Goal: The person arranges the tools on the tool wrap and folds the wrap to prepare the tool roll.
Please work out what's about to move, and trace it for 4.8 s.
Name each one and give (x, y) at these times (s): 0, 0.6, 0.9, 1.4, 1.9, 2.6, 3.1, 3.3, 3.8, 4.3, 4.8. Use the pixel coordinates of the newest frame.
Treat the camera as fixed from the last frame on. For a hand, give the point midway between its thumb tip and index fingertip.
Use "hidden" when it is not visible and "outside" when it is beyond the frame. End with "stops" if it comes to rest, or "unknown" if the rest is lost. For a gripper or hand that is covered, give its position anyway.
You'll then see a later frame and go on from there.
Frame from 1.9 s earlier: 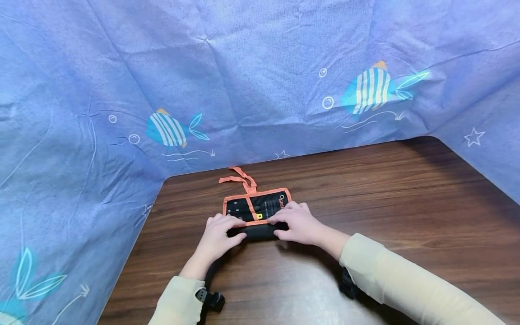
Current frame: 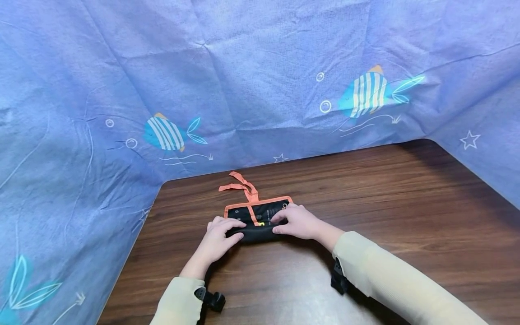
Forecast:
left hand: (244, 232) (248, 233) (250, 233) (252, 235) (251, 231) (249, 232) (253, 232) (252, 228) (252, 224) (253, 229) (254, 222)

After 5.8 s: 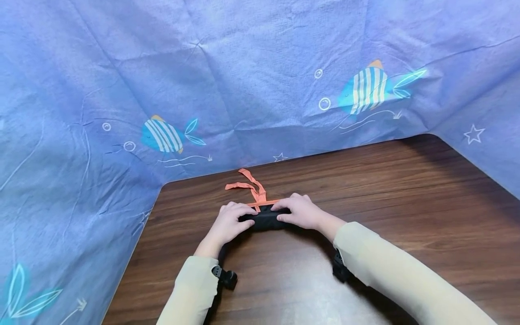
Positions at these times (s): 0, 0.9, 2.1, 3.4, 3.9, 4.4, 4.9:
left hand: (255, 219) (257, 221) (251, 227) (235, 226) (235, 221) stops
right hand: (274, 216) (276, 223) (283, 220) (300, 210) (298, 216) (297, 212) (295, 209)

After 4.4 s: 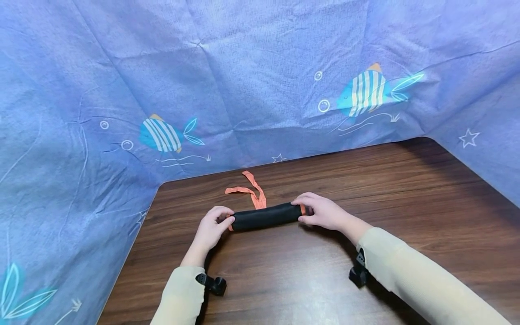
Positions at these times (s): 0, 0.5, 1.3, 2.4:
right hand: (296, 213) (294, 209) (295, 201) (296, 201)

